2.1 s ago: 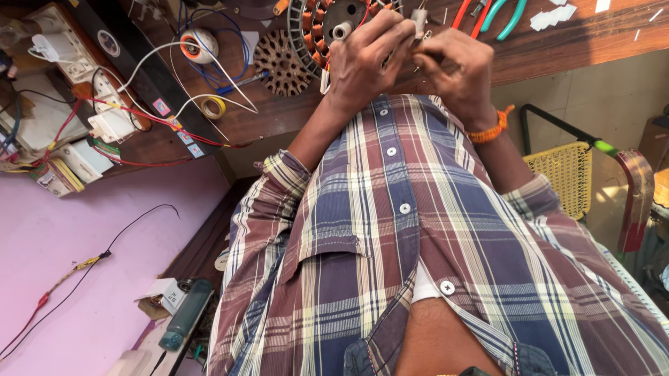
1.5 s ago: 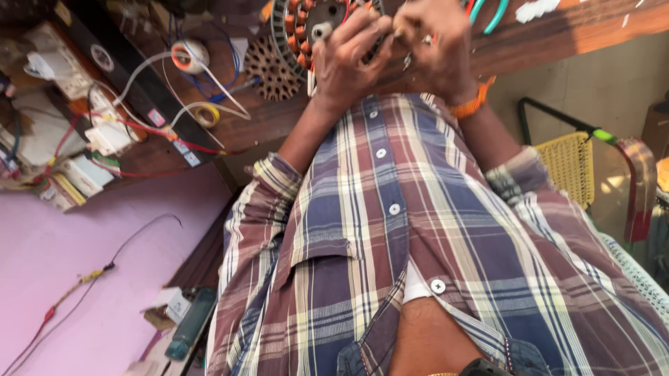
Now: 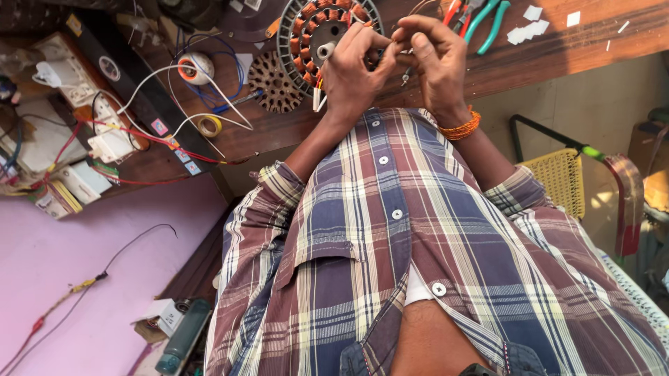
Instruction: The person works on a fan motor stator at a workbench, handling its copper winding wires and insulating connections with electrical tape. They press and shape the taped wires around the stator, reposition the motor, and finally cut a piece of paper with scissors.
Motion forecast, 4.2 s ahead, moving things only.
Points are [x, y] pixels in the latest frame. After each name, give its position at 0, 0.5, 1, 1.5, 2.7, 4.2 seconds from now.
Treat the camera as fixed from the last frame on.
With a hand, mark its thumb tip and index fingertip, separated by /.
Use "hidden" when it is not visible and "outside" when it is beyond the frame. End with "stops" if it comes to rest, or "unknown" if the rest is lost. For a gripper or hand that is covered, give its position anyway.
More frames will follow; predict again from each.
right hand: [418, 35]/[405, 25] [419, 35]/[403, 34] [415, 37]/[398, 36] [405, 35]/[410, 34] [401, 46]/[400, 53] [409, 53]/[403, 48]

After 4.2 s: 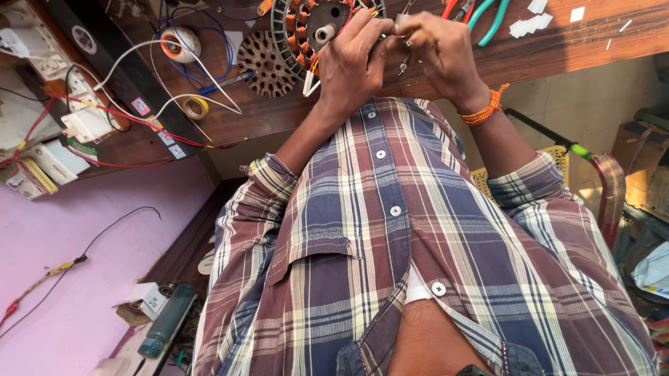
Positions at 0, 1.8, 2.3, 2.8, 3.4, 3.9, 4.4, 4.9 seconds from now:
metal scissors: hidden hidden hidden [620, 85] [395, 60] [403, 48] [440, 46] [395, 25]
bunch of coloured stator lead wires: [368, 13] [302, 36] [324, 26] [349, 14] [348, 12] [353, 14] [355, 19] [354, 12]
left hand: [390, 39]/[389, 27] [330, 56]/[336, 55] [352, 55]/[357, 31] [376, 38]/[374, 30] [374, 37]/[377, 29] [383, 37]/[381, 30] [375, 26]/[365, 4] [378, 23]/[373, 4]

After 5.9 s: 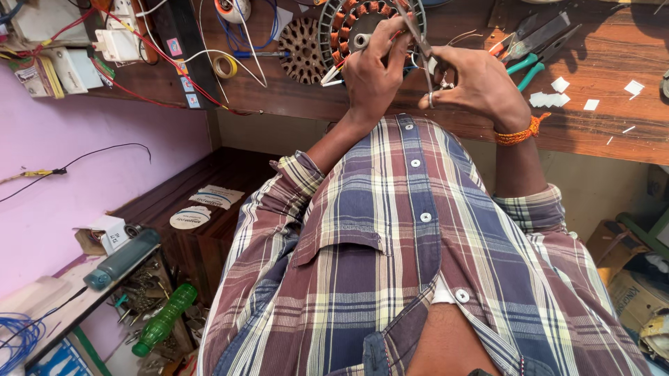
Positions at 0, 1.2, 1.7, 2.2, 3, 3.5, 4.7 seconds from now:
metal scissors: [420, 44] [442, 56] [557, 48] [514, 74] stops
bunch of coloured stator lead wires: [391, 35] [387, 47] [377, 47] [392, 45] [385, 48] [379, 49] [382, 65]
left hand: [406, 36]/[404, 20] [408, 40]/[408, 30] [420, 33]/[421, 20] [347, 71]/[339, 50] [353, 55]/[352, 33] [353, 58]/[353, 43] [357, 64]/[359, 54]
right hand: [420, 107]/[429, 58] [448, 109]/[466, 88] [527, 96]/[557, 86] [468, 81]/[462, 70] [373, 57]/[370, 44] [372, 53]/[375, 49] [372, 81]/[380, 64]

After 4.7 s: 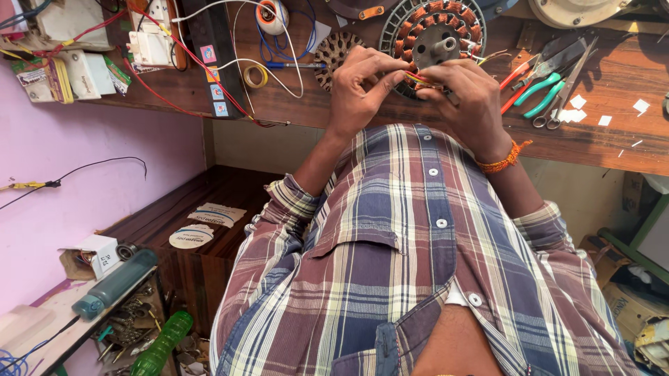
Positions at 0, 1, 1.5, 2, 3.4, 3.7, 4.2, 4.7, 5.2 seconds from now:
left hand: [402, 75]/[406, 64] [392, 85]/[393, 75] [385, 82]/[390, 93] [397, 97]/[397, 87] [390, 82]/[382, 84] [350, 66]/[351, 78] [397, 63]/[392, 82] [387, 82]/[385, 88] [397, 84]/[390, 82]
right hand: [417, 90]/[428, 74] [406, 82]/[411, 79] [393, 103]/[403, 95] [403, 97]/[410, 89] [402, 83]/[408, 82] [404, 86]/[411, 82] [403, 76]/[412, 76] [400, 83]/[407, 78] [397, 89]/[409, 86]

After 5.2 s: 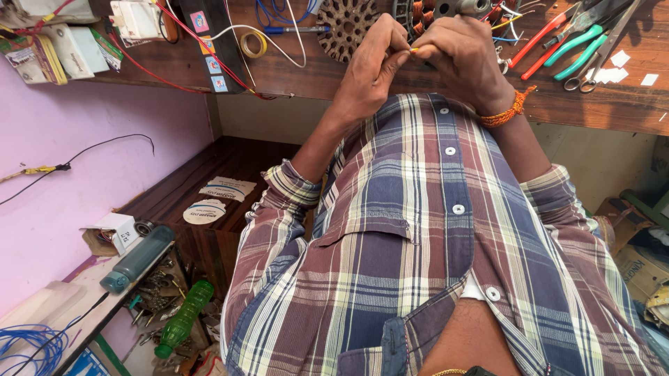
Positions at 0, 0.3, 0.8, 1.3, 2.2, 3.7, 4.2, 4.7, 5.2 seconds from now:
bunch of coloured stator lead wires: [452, 40] [451, 37] [472, 30] [458, 33] [451, 43] stops
black test wire with yellow tape: [56, 167] [56, 167] [56, 167] [56, 167] [56, 167] outside outside outside hidden
left hand: [411, 51]/[402, 49] [412, 44]/[396, 52] [428, 39]/[424, 41] [377, 24]/[368, 9] [243, 64]/[247, 61] outside outside [399, 34]/[407, 20] [373, 77]/[381, 75]
right hand: [410, 55]/[425, 51] [411, 53]/[421, 48] [439, 35]/[449, 35] [468, 18]/[458, 20] [432, 56]/[440, 59] [403, 34]/[401, 33] [448, 100]/[442, 88] [382, 99]/[376, 97] [413, 113]/[409, 108]

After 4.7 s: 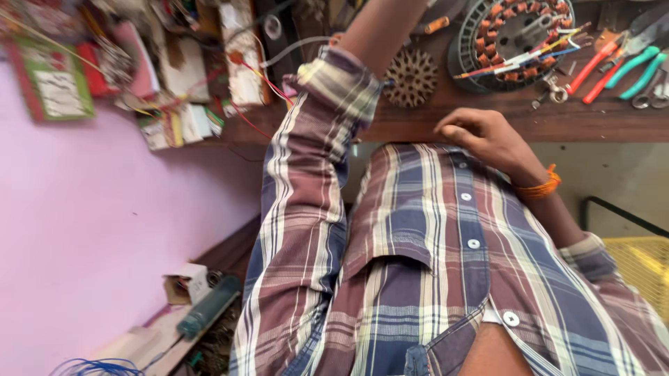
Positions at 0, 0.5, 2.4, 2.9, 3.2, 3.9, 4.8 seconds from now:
black test wire with yellow tape: [251, 23] hidden [462, 130] [414, 149] [406, 147] [397, 142] [394, 141]
left hand: [470, 56]/[474, 48] [440, 108]/[444, 111] [406, 148]/[399, 124] [465, 123]/[475, 117] [477, 136]/[482, 132] [466, 67]/[466, 57] [470, 89]/[470, 80]
right hand: [448, 129]/[441, 130] [480, 140]/[474, 137] outside [520, 134]/[525, 128] [494, 138]/[497, 123] [481, 66]/[486, 63] [482, 78]/[489, 73]

